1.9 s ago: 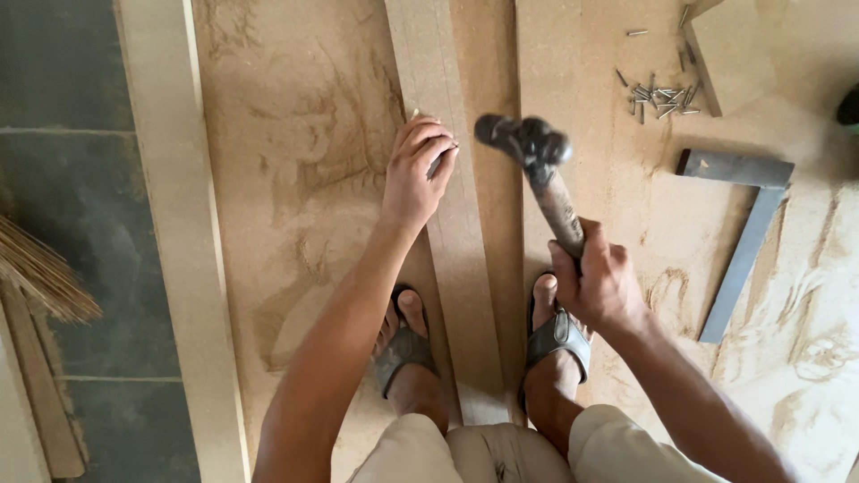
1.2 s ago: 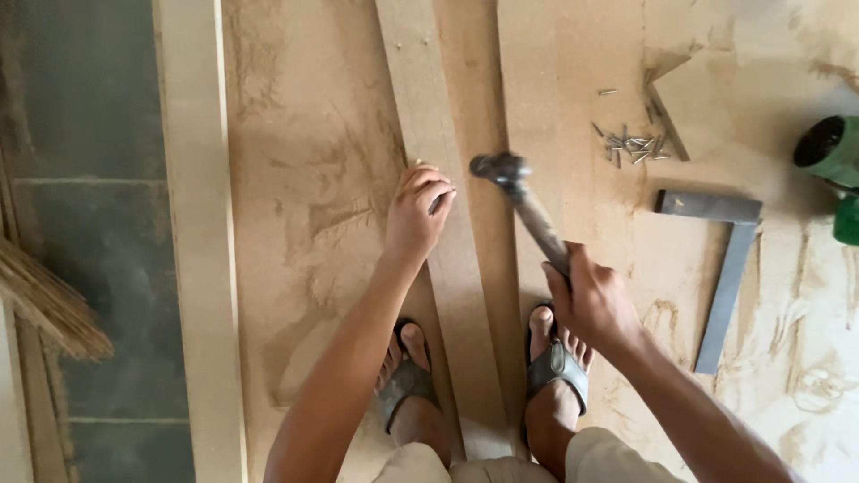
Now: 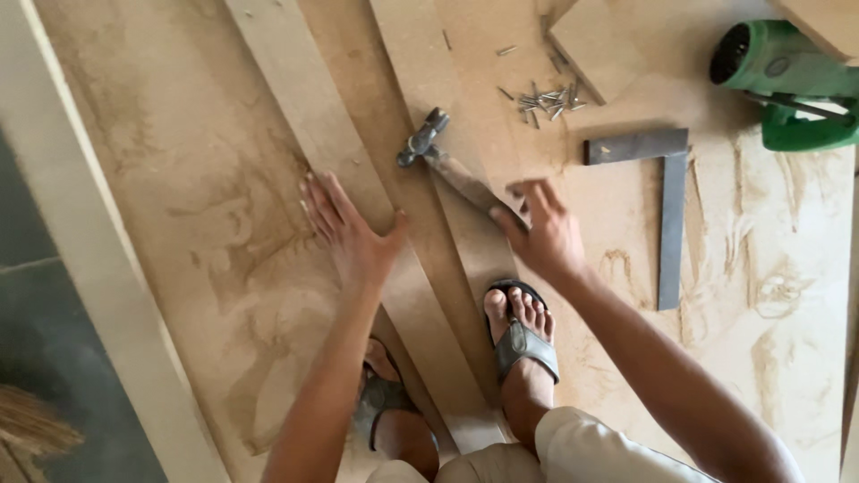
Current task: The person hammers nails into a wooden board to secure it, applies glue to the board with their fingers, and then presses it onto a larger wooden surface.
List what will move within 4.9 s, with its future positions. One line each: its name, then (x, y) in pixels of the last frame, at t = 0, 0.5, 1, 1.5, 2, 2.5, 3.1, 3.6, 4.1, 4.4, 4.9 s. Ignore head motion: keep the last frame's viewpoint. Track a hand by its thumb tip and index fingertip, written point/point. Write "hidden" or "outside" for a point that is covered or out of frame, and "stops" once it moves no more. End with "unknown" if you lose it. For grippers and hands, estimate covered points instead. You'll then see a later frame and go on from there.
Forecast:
ball-peen hammer: (463, 184) (476, 192) (476, 192) (476, 192) (476, 178) (469, 177) (399, 169) (384, 163) (387, 170) (386, 160) (380, 172)
small steel nail: hidden hidden hidden (450, 350) (343, 223) (322, 150) (326, 153) stops
left hand: (402, 212)/(322, 171) (362, 195)/(303, 139) (441, 248)/(448, 226) (455, 353)/(448, 342) (352, 230)/(348, 227) (320, 155)/(317, 153) (323, 158)/(321, 152) (329, 161)/(327, 157) (325, 159)/(323, 155) (350, 169)/(314, 156) (396, 224)/(317, 206)
right hand: (498, 213)/(512, 193) (523, 136)/(542, 118) (528, 214)/(525, 214) (452, 352)/(445, 315) (490, 241)/(513, 197) (498, 216)/(508, 185) (445, 217)/(451, 200) (438, 211)/(448, 195) (438, 206)/(445, 190) (437, 214)/(444, 191) (426, 208)/(437, 195)

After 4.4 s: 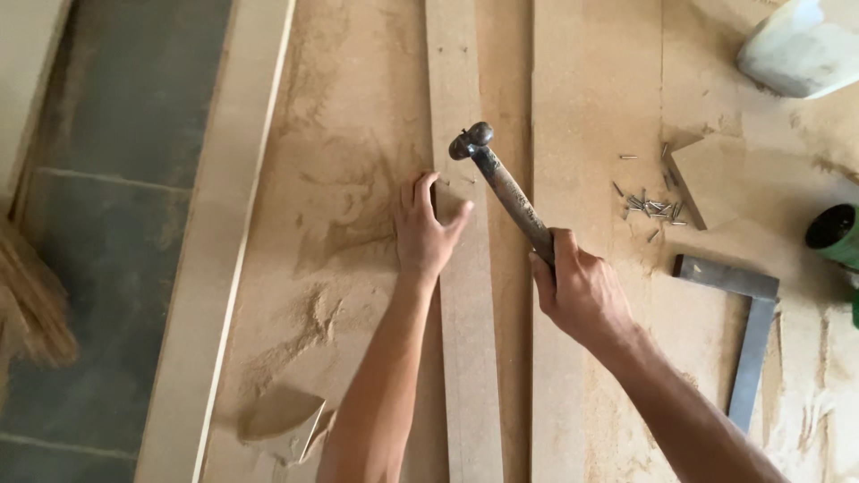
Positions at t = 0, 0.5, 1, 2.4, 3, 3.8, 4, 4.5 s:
ball-peen hammer: (510, 196) (492, 209) (511, 172) (546, 242) (564, 262) (554, 237) (564, 248) (579, 407)
left hand: (464, 199)/(437, 179) (480, 264)/(422, 219) (480, 262)/(422, 217) (471, 268)/(424, 218) (466, 256)/(425, 217) (471, 317)/(472, 309) (468, 305)/(469, 299) (481, 312)/(480, 310)
right hand: (537, 257)/(551, 239) (520, 255)/(535, 246) (534, 254)/(550, 238) (568, 276)/(590, 265) (655, 188)/(665, 188) (557, 284)/(590, 254) (580, 288)/(600, 268) (585, 451)/(592, 447)

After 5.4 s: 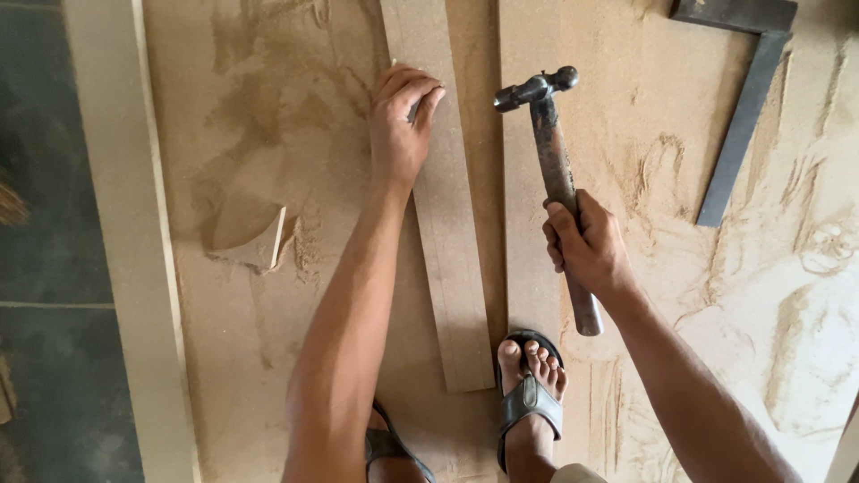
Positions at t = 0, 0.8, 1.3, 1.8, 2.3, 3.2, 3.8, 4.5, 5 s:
ball-peen hammer: (556, 174) (507, 153) (518, 130) (525, 151) (593, 143) (548, 107) (555, 122) stops
small steel nail: hidden hidden hidden hidden hidden hidden hidden (502, 120) (494, 150)
left hand: (442, 90)/(440, 85) (441, 94)/(437, 93) (442, 93)/(438, 90) (443, 97)/(438, 93) (480, 153)/(386, 95) (473, 152)/(388, 95) (465, 155)/(386, 96) (497, 143)/(493, 118) (483, 169)/(484, 156)
right hand: (552, 205)/(550, 219) (527, 205)/(532, 180) (532, 201)/(543, 193) (524, 200)/(537, 196) (551, 202)/(556, 201) (555, 168)/(582, 144) outside (505, 131)/(505, 131) (503, 156)/(502, 156)

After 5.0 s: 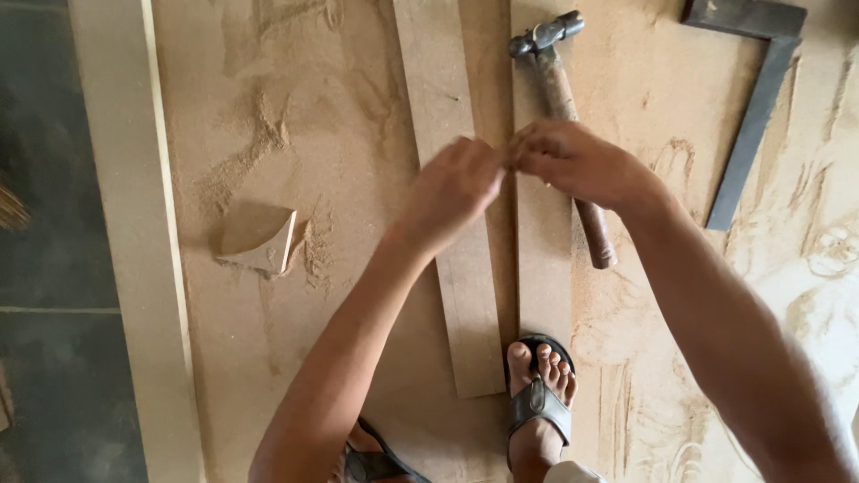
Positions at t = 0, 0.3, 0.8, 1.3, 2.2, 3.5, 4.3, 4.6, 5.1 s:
ball-peen hammer: (566, 121) (566, 128) (565, 114) (563, 134) (496, 131) (603, 94) (515, 114) (533, 121) (539, 139)
small steel nail: (507, 158) (418, 107) (419, 98) (423, 98) (421, 97) stops
left hand: (497, 177)/(497, 164) (418, 110)/(421, 105) (422, 104)/(420, 98) (421, 105)/(422, 100) (425, 109)/(420, 103) (487, 178)/(396, 133) (485, 181)/(393, 131) (487, 163)/(405, 117) (459, 156)/(386, 109)
right hand: (517, 164)/(515, 164) (555, 187)/(579, 123) (575, 179)/(596, 132) (581, 195)/(589, 183) (538, 193)/(550, 170) (556, 190)/(575, 173) (539, 178)/(560, 155) (568, 136)/(589, 115) outside

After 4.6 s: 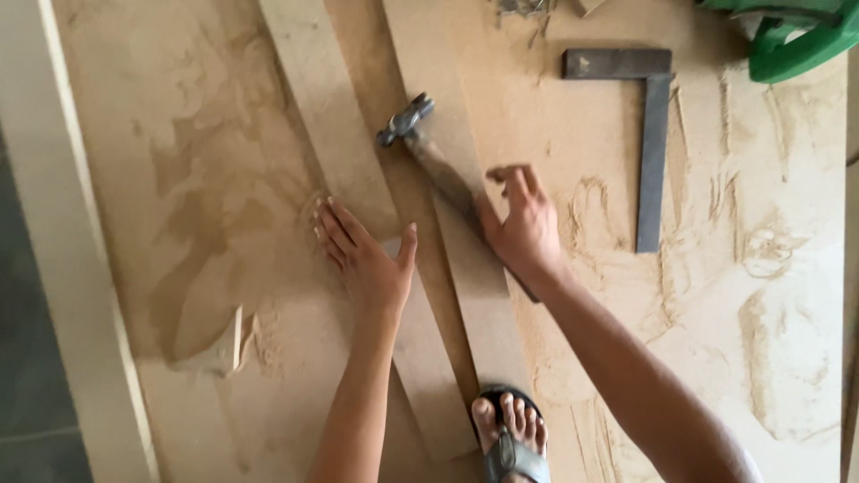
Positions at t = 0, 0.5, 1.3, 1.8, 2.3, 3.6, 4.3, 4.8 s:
ball-peen hammer: (450, 185) (460, 200) stops
left hand: (417, 228)/(331, 201) (391, 226)/(312, 198) (397, 216)/(326, 187) stops
right hand: (483, 194)/(497, 173) (500, 40)/(521, 16) (556, 18)/(539, 12) (535, 33)/(527, 23) (530, 72)/(535, 71) (579, 52)/(576, 41) (577, 56)/(562, 51) (558, 53)/(550, 52)

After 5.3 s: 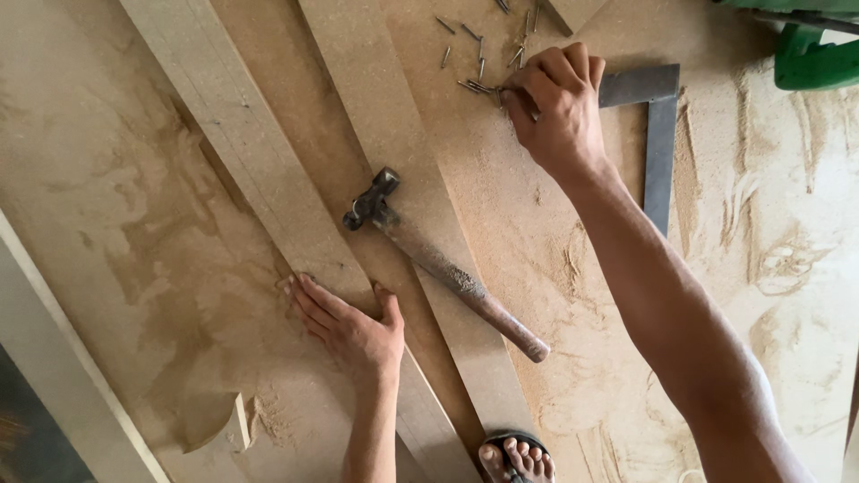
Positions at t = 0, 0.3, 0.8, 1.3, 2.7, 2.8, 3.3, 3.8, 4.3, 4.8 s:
ball-peen hammer: (443, 268) (443, 268) (443, 268) (443, 268) (443, 268) (443, 268) (466, 272) (561, 395) (511, 401) (471, 404)
small steel nail: hidden hidden hidden hidden (455, 444) (455, 438) (395, 362) (402, 352) (403, 359) (405, 360)
left hand: (380, 288)/(298, 277) (379, 286)/(299, 277) (379, 288)/(299, 276) (379, 285)/(299, 273) (455, 458)/(449, 448) (455, 446)/(451, 436) (392, 365)/(389, 360) (401, 356)/(399, 352) stops
right hand: (508, 94)/(511, 86) (517, 90)/(522, 86) (515, 71)/(525, 59) outside (463, 443)/(463, 436) (460, 435)/(460, 423) (500, 285)/(504, 271) (556, 424)/(564, 409) (534, 434)/(542, 423) (510, 441)/(517, 419)

